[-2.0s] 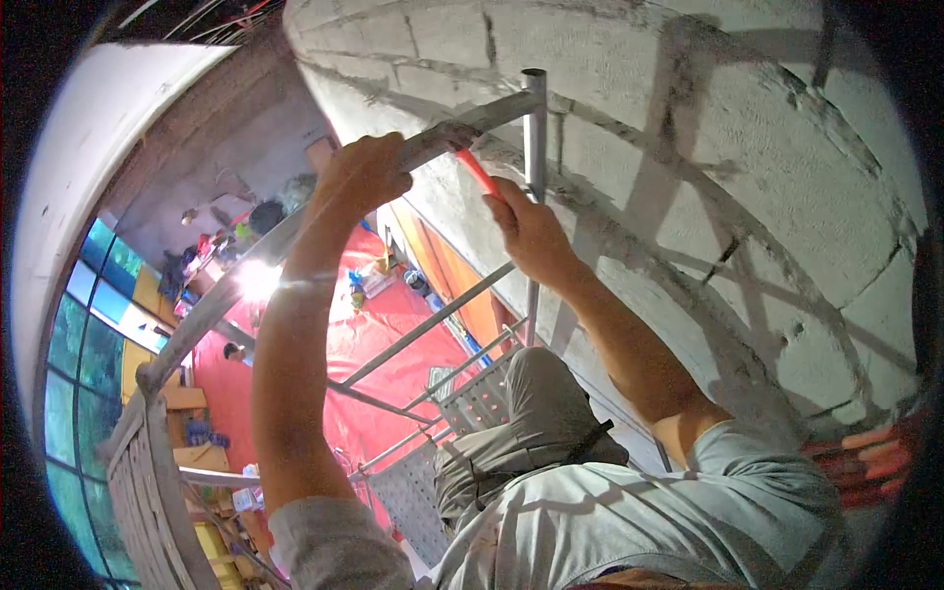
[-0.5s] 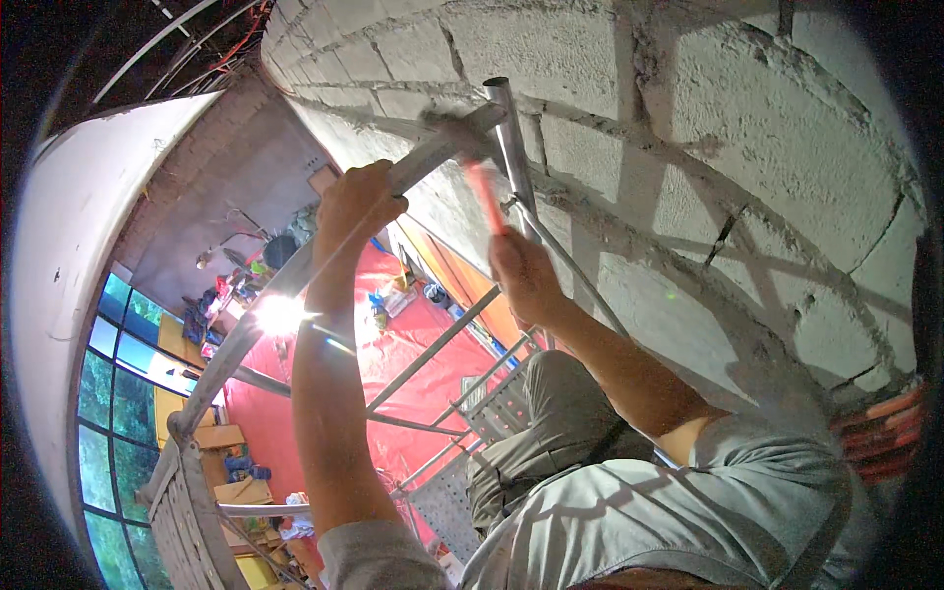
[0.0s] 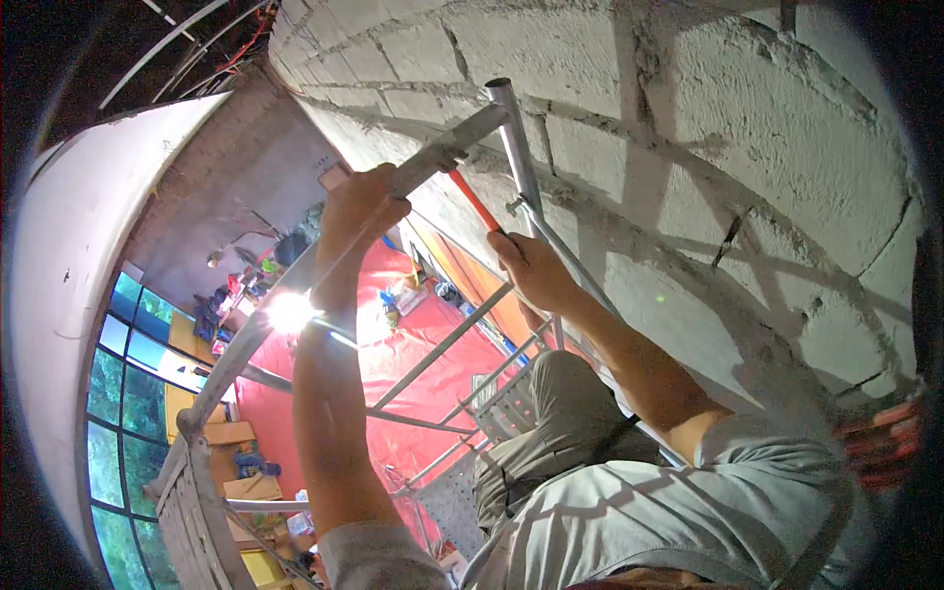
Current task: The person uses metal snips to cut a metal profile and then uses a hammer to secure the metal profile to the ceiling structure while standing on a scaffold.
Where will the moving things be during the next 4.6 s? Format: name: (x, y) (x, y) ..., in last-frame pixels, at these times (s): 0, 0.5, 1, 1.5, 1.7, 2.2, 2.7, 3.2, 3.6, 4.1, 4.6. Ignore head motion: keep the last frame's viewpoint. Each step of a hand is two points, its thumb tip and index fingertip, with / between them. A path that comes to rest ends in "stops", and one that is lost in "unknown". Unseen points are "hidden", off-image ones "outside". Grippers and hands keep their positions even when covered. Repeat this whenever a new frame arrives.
claw hammer with orange handle: (472, 198) (488, 190) (517, 171) (495, 188) (497, 189) (492, 196) (474, 202) (472, 203) (488, 212) (476, 211) (467, 217)
silver metal channel profile: (361, 206) (374, 198) (378, 193) (375, 192) (376, 193) (370, 194) (365, 198) (354, 212) (355, 215) (354, 215) (350, 228)
left hand: (396, 204)/(390, 189) (421, 204)/(401, 174) (421, 189)/(406, 163) (431, 193)/(403, 168) (432, 192)/(404, 171) (409, 190)/(395, 172) (411, 193)/(391, 172) (378, 222)/(368, 199) (383, 220)/(373, 196) (384, 222)/(371, 195) (367, 254)/(339, 229)
right hand: (495, 240)/(505, 266) (504, 224)/(512, 258) (520, 218)/(517, 239) (504, 220)/(505, 238) (509, 220)/(515, 248) (499, 234)/(496, 250) (485, 231)/(491, 242) (487, 233)/(493, 251) (489, 246)/(487, 252) (482, 245)/(485, 251) (479, 249)/(490, 264)

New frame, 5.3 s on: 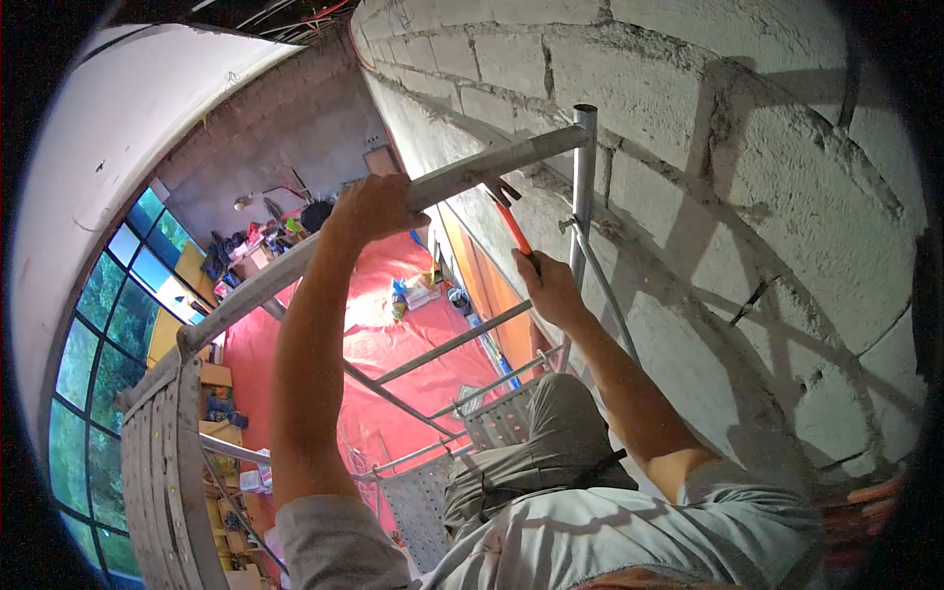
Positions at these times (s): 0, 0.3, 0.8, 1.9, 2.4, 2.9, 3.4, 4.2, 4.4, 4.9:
claw hammer with orange handle: (512, 226) (536, 238) (518, 234) (498, 234) (482, 250) (478, 244) (486, 257) (458, 250) (537, 287) (529, 290)
silver metal channel profile: (376, 208) (375, 210) (373, 213) (367, 217) (357, 220) (357, 220) (355, 224) stops
left hand: (424, 223)/(402, 197) (426, 226)/(400, 201) (407, 221)/(397, 203) (397, 236)/(386, 200) (380, 234)/(376, 203) (376, 233)/(373, 205) (378, 233)/(374, 206) (376, 232)/(375, 204) (374, 228)/(371, 210) (381, 229)/(378, 205)
right hand: (517, 256)/(526, 271) (523, 267)/(531, 278) (510, 266)/(523, 284) (502, 265)/(520, 283) (489, 282)/(509, 291) (482, 281)/(501, 291) (478, 289)/(499, 301) (461, 285)/(489, 299) (477, 296)/(487, 290) (475, 294)/(486, 292)

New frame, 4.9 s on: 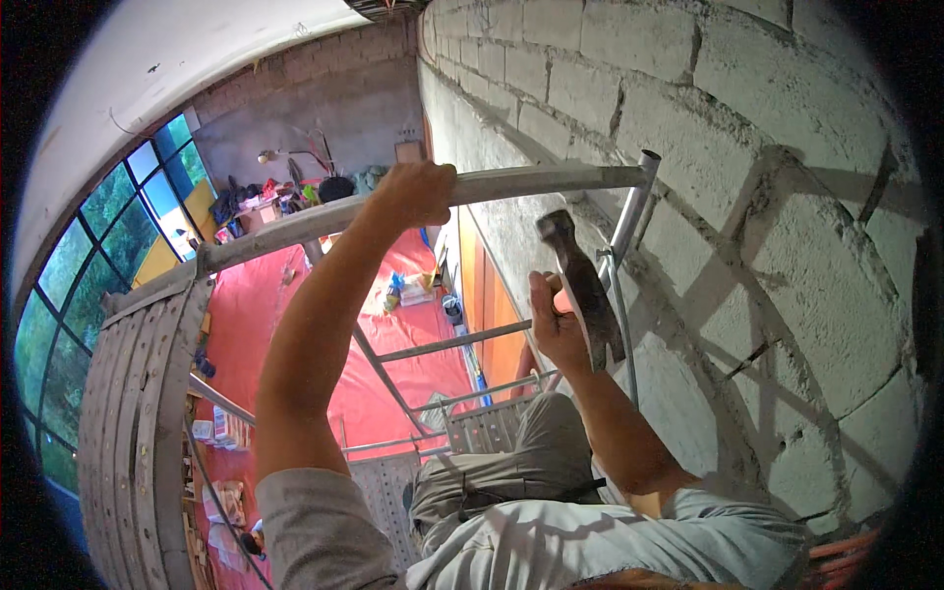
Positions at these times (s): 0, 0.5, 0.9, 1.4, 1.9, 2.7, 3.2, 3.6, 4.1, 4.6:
claw hammer with orange handle: (569, 299) (504, 237) (631, 273) (621, 283) (629, 290) (637, 292) (631, 293) (624, 295) (617, 303) (591, 310)
silver metal channel profile: (411, 195) (403, 194) (443, 178) (543, 331) (528, 417) (512, 449) (508, 428) (508, 418) (505, 384) (506, 328)
left hand: (440, 207)/(443, 184) (432, 199)/(429, 178) (469, 206)/(450, 172) (510, 353)/(506, 339) (507, 423)/(505, 448) (500, 455)/(499, 470) (489, 436)/(486, 438) (486, 431)/(482, 430) (481, 398)/(478, 401) (484, 331)/(489, 345)
right hand: (520, 290)/(527, 292) (511, 269)/(527, 285) (616, 288)/(623, 286) (619, 318)/(623, 315) (619, 316)/(621, 327) (622, 314)/(625, 326) (620, 315)/(623, 327) (616, 316)/(623, 322) (617, 323)/(622, 317) (545, 320)/(548, 307)

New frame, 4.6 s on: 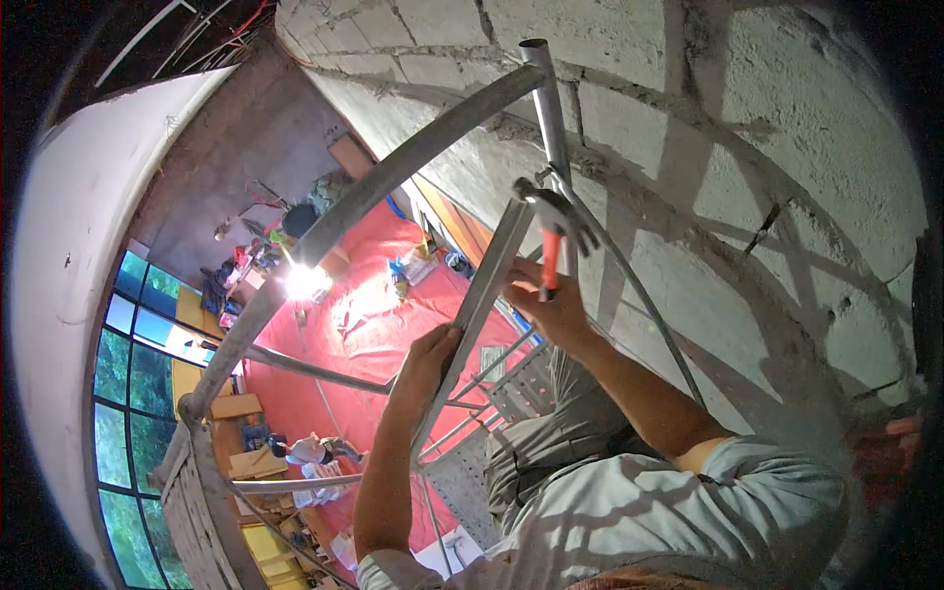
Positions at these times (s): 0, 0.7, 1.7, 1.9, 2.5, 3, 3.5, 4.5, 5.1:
claw hammer with orange handle: (552, 254) (499, 150) (491, 144) (475, 142) (442, 173) (444, 168) (450, 165) (427, 208) (434, 193)
silver metal channel profile: (472, 317) (403, 206) (385, 188) (373, 190) (372, 193) (369, 195) (356, 208) stops
left hand: (453, 330)/(467, 338) (427, 325)/(422, 308) (396, 215)/(362, 190) (387, 223)/(365, 195) (382, 218)/(367, 192) (376, 226)/(368, 192) (376, 226)/(337, 210) (384, 213)/(341, 200) (391, 213)/(341, 216)
right hand: (505, 292)/(504, 272) (448, 160)/(441, 173) (429, 151)/(432, 170) (416, 147)/(430, 176) (386, 193)/(398, 195) (387, 179)/(404, 199) (407, 187)/(409, 210) (447, 245)/(450, 229) (453, 236)/(450, 214)

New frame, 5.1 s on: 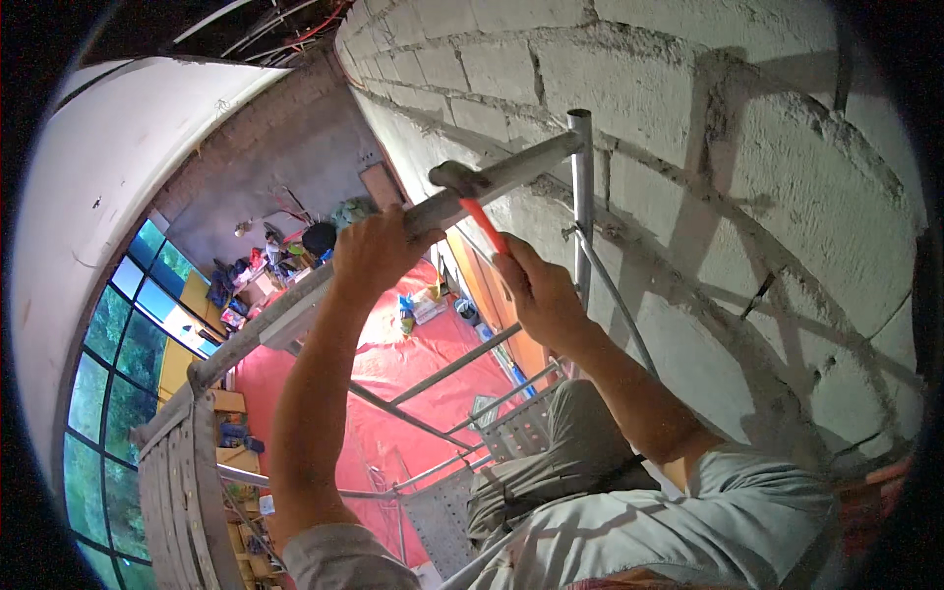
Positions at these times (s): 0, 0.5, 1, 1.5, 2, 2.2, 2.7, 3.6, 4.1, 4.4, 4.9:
claw hammer with orange handle: (487, 226) (506, 218) (517, 170) (527, 208) (500, 220) (523, 201) (505, 205) (524, 201) (521, 164) (521, 160) (542, 113)
silver metal channel profile: (406, 226) (412, 222) (424, 218) (426, 214) (417, 217) (419, 216) (415, 216) (423, 213) (432, 210) stops
left hand: (440, 237)/(393, 230) (441, 237)/(395, 223) (470, 225)/(416, 220) (468, 217)/(415, 220) (464, 216)/(413, 222) (464, 217)/(412, 223) (459, 218)/(408, 220) (466, 216)/(415, 219) (462, 217)/(418, 213) (477, 198)/(438, 194) (483, 199)/(436, 205)
right hand: (497, 265)/(495, 247) (492, 243)/(501, 246) (482, 188)/(495, 194) (533, 253)/(531, 221) (518, 247)/(517, 221) (531, 245)/(530, 216) (520, 238)/(518, 222) (538, 232)/(539, 219) (508, 195)/(521, 203) (497, 180)/(506, 184) (563, 155)/(553, 128)

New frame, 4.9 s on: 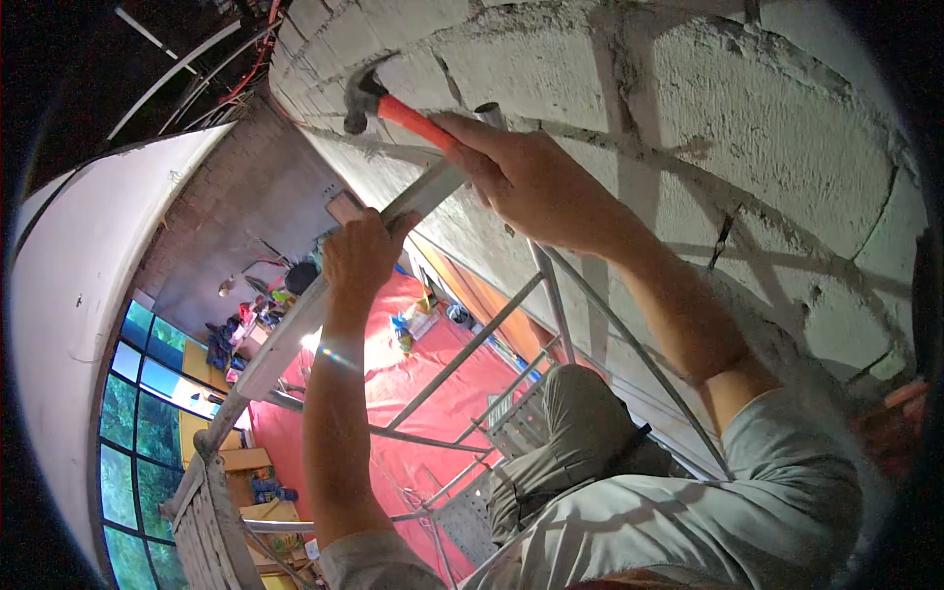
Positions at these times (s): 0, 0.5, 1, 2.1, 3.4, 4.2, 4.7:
claw hammer with orange handle: (425, 128) (453, 172) (447, 173) (443, 108) (459, 90) (488, 131) (498, 123)
silver metal channel profile: (372, 236) (377, 232) (370, 237) (385, 222) (384, 222) (393, 217) (393, 214)
left hand: (414, 218)/(375, 235) (425, 212)/(383, 228) (392, 232)/(388, 224) (414, 202)/(411, 199) (435, 192)/(391, 212) stops
right hand: (454, 164)/(442, 138) (487, 193)/(467, 179) (476, 198)/(475, 187) (473, 144)/(460, 123) (490, 126)/(483, 122) (513, 150)/(509, 132) (517, 150)/(513, 144)

